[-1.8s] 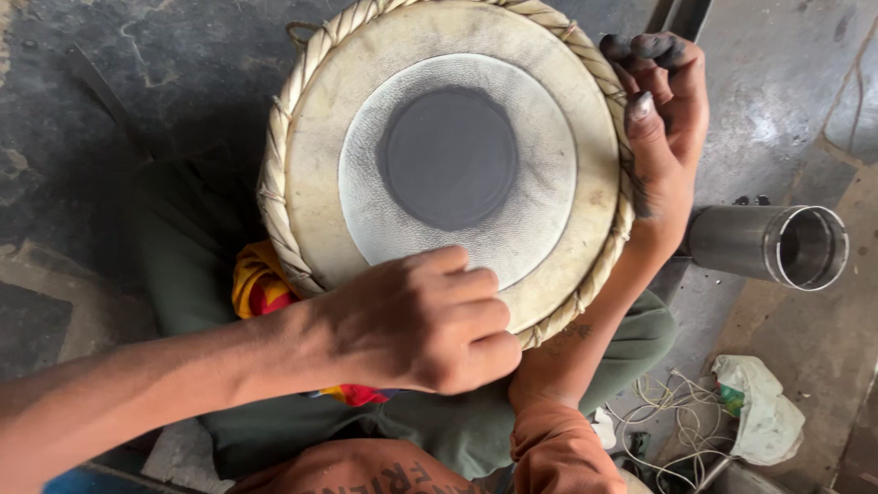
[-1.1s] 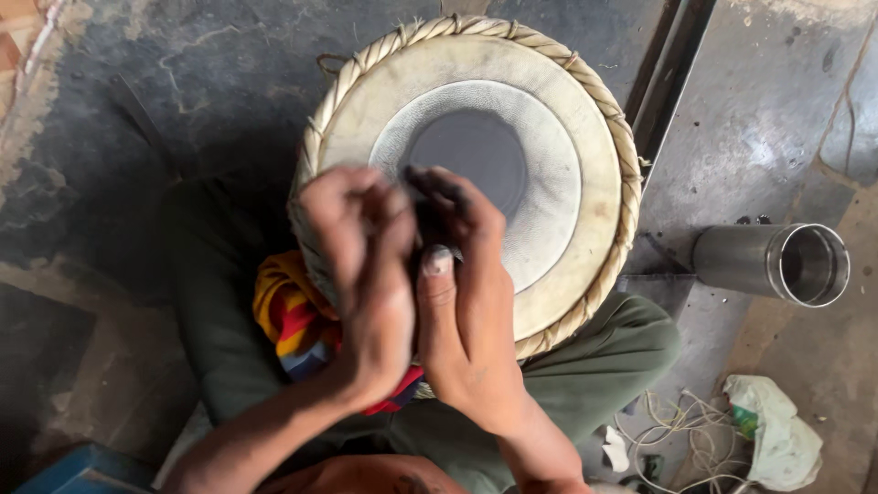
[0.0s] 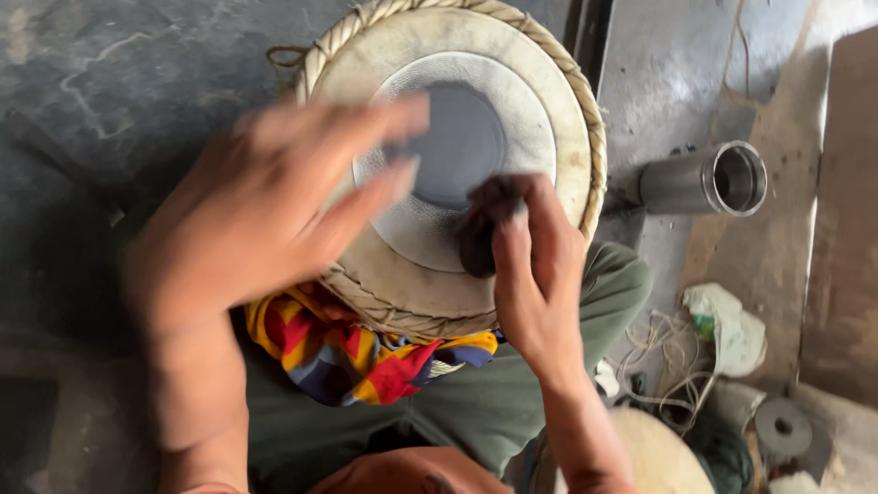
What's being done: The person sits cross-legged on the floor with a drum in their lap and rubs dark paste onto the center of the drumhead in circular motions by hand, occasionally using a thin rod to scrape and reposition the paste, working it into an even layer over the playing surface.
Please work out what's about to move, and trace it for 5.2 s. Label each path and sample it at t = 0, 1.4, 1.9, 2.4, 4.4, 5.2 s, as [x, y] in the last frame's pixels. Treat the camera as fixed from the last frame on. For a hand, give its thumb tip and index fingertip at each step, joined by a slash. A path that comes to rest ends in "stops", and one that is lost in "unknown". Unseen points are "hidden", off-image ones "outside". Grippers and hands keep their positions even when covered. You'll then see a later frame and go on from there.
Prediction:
hand drum with braided rim and dark center: [450, 162] [453, 175] [455, 174] [461, 174] [467, 174] [464, 167]
left hand: [413, 203]/[414, 111] [400, 115]/[357, 17] [395, 122]/[351, 45] [393, 110]/[359, 46] [372, 64]/[344, 55] [375, 55]/[337, 58]

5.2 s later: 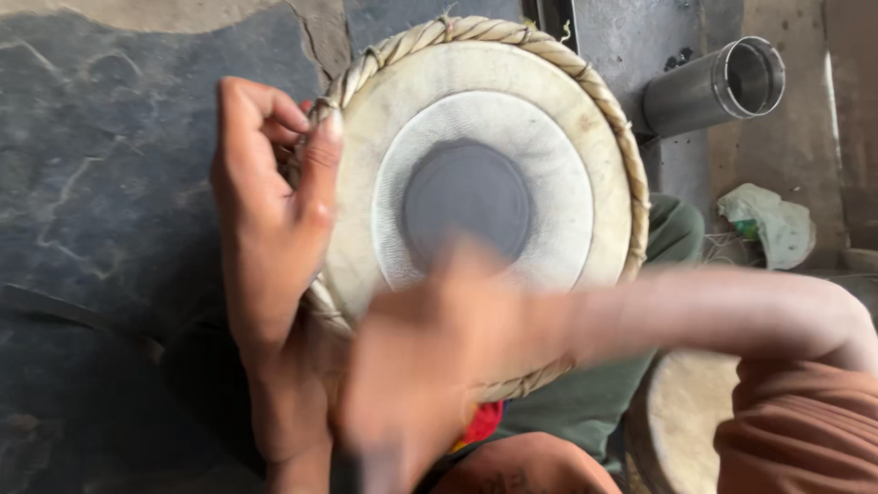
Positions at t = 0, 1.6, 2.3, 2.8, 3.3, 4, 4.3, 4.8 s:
hand drum with braided rim and dark center: [472, 203] [484, 200] [487, 206] [479, 204] [463, 187] [465, 179] [433, 179] [419, 176]
left hand: [338, 120]/[300, 140] [328, 133]/[297, 153] [388, 155]/[311, 105] [376, 162]/[317, 104] [361, 171]/[296, 125] [423, 228]/[400, 235] [426, 196]/[410, 246] [516, 156]/[504, 180]
right hand: [431, 240]/[432, 229] [440, 258]/[443, 248] [499, 127]/[501, 136] [475, 263]/[472, 255] unknown

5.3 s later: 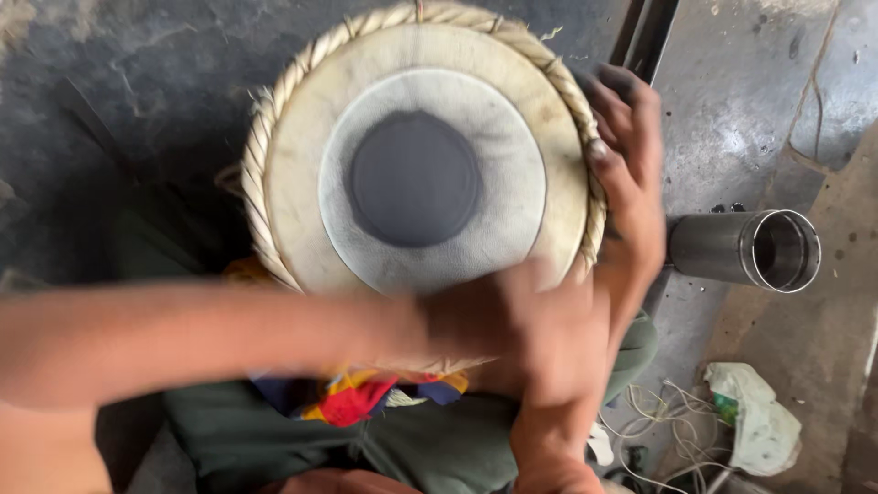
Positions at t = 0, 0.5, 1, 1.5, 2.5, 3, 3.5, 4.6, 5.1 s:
hand drum with braided rim and dark center: [423, 181] [421, 178] [426, 168] [422, 167] [437, 162] [427, 167] stops
left hand: [549, 269]/[525, 276] [474, 100]/[461, 111] [524, 201]/[506, 212] [536, 187]/[517, 199] [539, 220]/[521, 232] [503, 103]/[491, 115] [538, 188]/[524, 198] [516, 230]/[507, 240] [457, 143]/[449, 148]
right hand: [588, 171]/[591, 111] [611, 136]/[582, 47] [619, 121]/[597, 63] [582, 129]/[576, 66] [608, 127]/[591, 72] [600, 138]/[604, 60] [599, 141]/[622, 79] [603, 162]/[589, 68] [607, 167]/[589, 68]

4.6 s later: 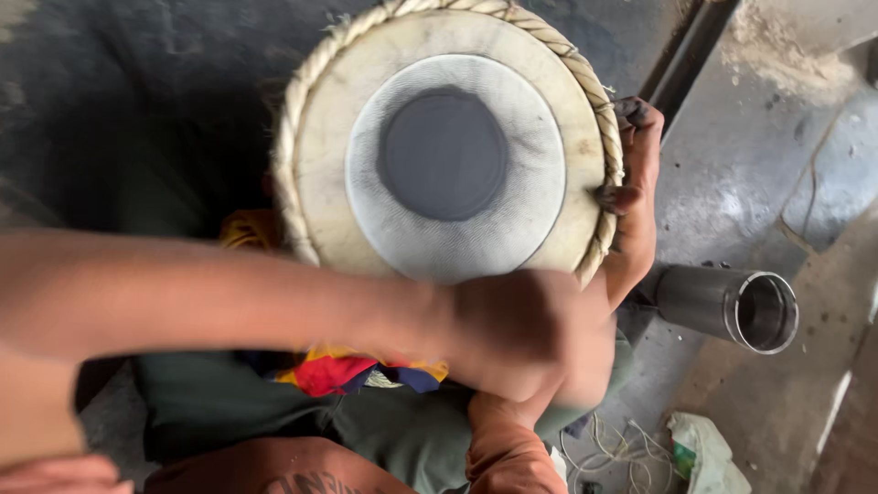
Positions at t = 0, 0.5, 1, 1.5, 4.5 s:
left hand: [525, 241]/[515, 248] [485, 148]/[478, 150] [521, 122]/[515, 129] [509, 263]/[498, 270] [489, 279]/[481, 282]
right hand: [621, 191]/[620, 107] [624, 195]/[621, 106] [638, 200]/[629, 104] [637, 195]/[626, 126] unknown

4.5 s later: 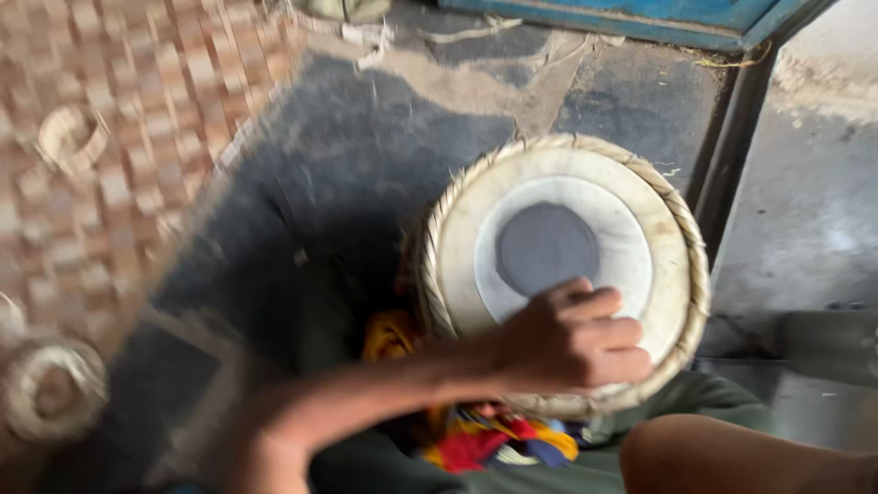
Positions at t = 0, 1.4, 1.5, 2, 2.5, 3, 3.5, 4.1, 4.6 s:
left hand: [614, 353]/[608, 356] [604, 290]/[603, 272] [641, 372]/[646, 353] [636, 240]/[638, 207] [648, 272]/[654, 228] [685, 373]/[708, 314] [668, 229]/[679, 202] [683, 339]/[707, 306] [616, 205]/[630, 180]

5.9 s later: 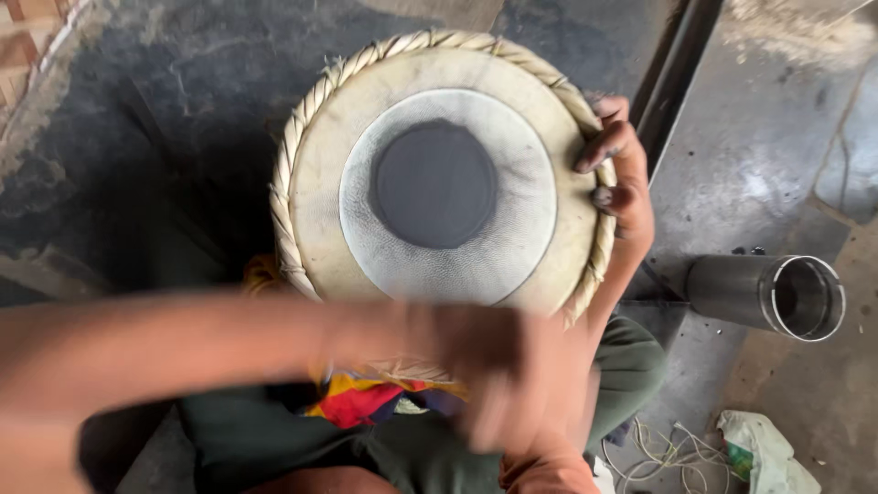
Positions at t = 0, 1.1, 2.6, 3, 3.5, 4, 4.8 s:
hand drum with braided rim and dark center: [442, 195] [457, 193] [441, 184] [446, 190] [442, 194] [462, 208] [465, 203]
left hand: [569, 300]/[609, 265] [483, 183]/[501, 161] [510, 111]/[517, 113] [462, 255]/[446, 262] [300, 210]/[257, 157] [329, 248]/[296, 206] [361, 338]/[298, 267]
right hand: [613, 201]/[589, 176] [599, 203]/[592, 167] [605, 202]/[596, 169] [560, 210]/[556, 145] [415, 250]/[406, 190] [501, 230]/[473, 188] [507, 117]/[495, 117]

